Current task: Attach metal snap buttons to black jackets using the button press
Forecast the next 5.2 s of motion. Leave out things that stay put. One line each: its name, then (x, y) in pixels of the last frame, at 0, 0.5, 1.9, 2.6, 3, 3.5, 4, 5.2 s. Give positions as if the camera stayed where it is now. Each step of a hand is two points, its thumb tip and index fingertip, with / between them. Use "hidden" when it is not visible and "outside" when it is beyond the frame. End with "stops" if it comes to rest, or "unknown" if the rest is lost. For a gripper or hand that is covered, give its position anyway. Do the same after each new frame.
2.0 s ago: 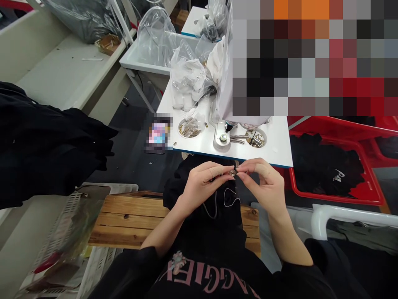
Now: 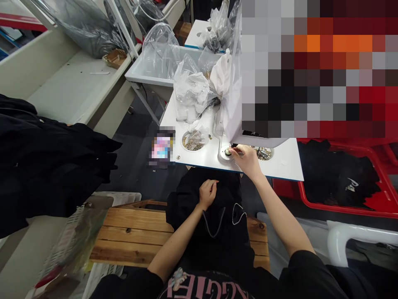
black zip jacket: (210, 214) (210, 214) (209, 207) (213, 201) (214, 193) stops
left hand: (215, 183)/(219, 182) (215, 184)/(219, 182) (209, 211)/(210, 212) (219, 170)/(218, 165) (221, 154)/(221, 153) (223, 150)/(220, 152) (221, 146)/(220, 147) (230, 155)/(229, 148)
right hand: (230, 149)/(229, 152) (231, 150)/(230, 152) (241, 224)/(231, 215) (247, 179)/(244, 174) (243, 155)/(241, 156) (239, 150)/(238, 148) (238, 148)/(237, 145) (236, 150)/(231, 147)

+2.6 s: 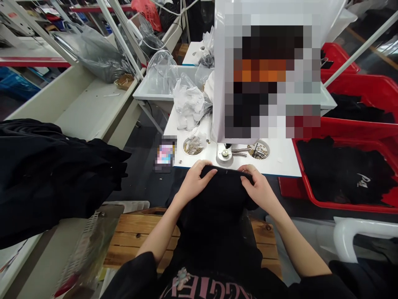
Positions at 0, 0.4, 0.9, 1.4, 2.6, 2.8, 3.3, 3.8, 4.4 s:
black zip jacket: (215, 201) (215, 192) (215, 191) (217, 194) (216, 195) (216, 197) (216, 195) (214, 196) (217, 210)
metal snap button: (225, 154) hidden hidden hidden hidden hidden hidden (226, 153) (234, 192)
left hand: (214, 169)/(213, 165) (216, 155)/(217, 155) (218, 151)/(216, 154) (217, 149)/(216, 149) (225, 156)/(224, 150) (225, 156)/(225, 150) (225, 156)/(225, 151) (226, 156)/(223, 149) (214, 186)/(220, 190)
right hand: (240, 175)/(238, 171) (236, 154)/(235, 155) (232, 150)/(232, 149) (232, 149)/(232, 146) (231, 151)/(226, 149) (231, 151)/(228, 148) (232, 152)/(228, 150) (233, 151)/(232, 153) (255, 192)/(250, 197)

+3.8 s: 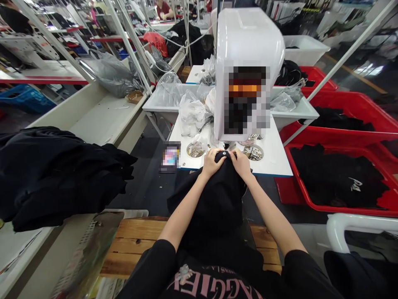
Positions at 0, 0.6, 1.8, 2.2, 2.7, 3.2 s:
black zip jacket: (215, 195) (219, 205) (213, 211) (217, 221) (212, 216) (165, 231)
metal snap button: (225, 154) (232, 185) (209, 241) (212, 242) hidden hidden
left hand: (225, 157)/(222, 150) (214, 180)/(220, 185) (210, 216)/(213, 213) (230, 195)/(224, 184) (214, 233)/(209, 232) (46, 217)/(53, 209)
right hand: (230, 152)/(230, 154) (251, 185)/(246, 189) unknown

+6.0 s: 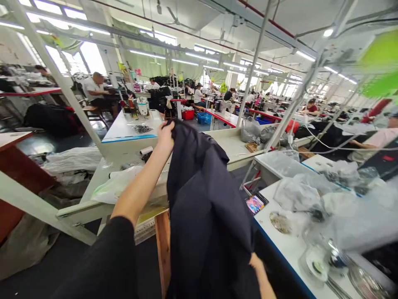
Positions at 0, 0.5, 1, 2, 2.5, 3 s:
black zip jacket: (208, 212) (204, 152) (207, 158) hidden hidden hidden
left hand: (175, 118)/(170, 117) (183, 136)/(195, 143) (195, 147)/(186, 147) outside unknown

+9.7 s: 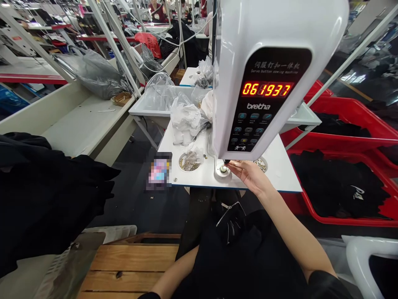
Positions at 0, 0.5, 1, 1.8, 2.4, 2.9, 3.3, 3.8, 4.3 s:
metal snap button: hidden hidden (257, 149) (242, 206) (237, 207) (235, 207) (241, 202) (239, 203) (236, 197)
right hand: (234, 162)/(234, 163) (251, 140)/(251, 141) (259, 151)/(256, 146) (251, 209)/(246, 202) (247, 210)/(242, 205) (241, 211)/(236, 205) (244, 206)/(239, 191) (245, 206)/(241, 204) (240, 198)/(239, 200)

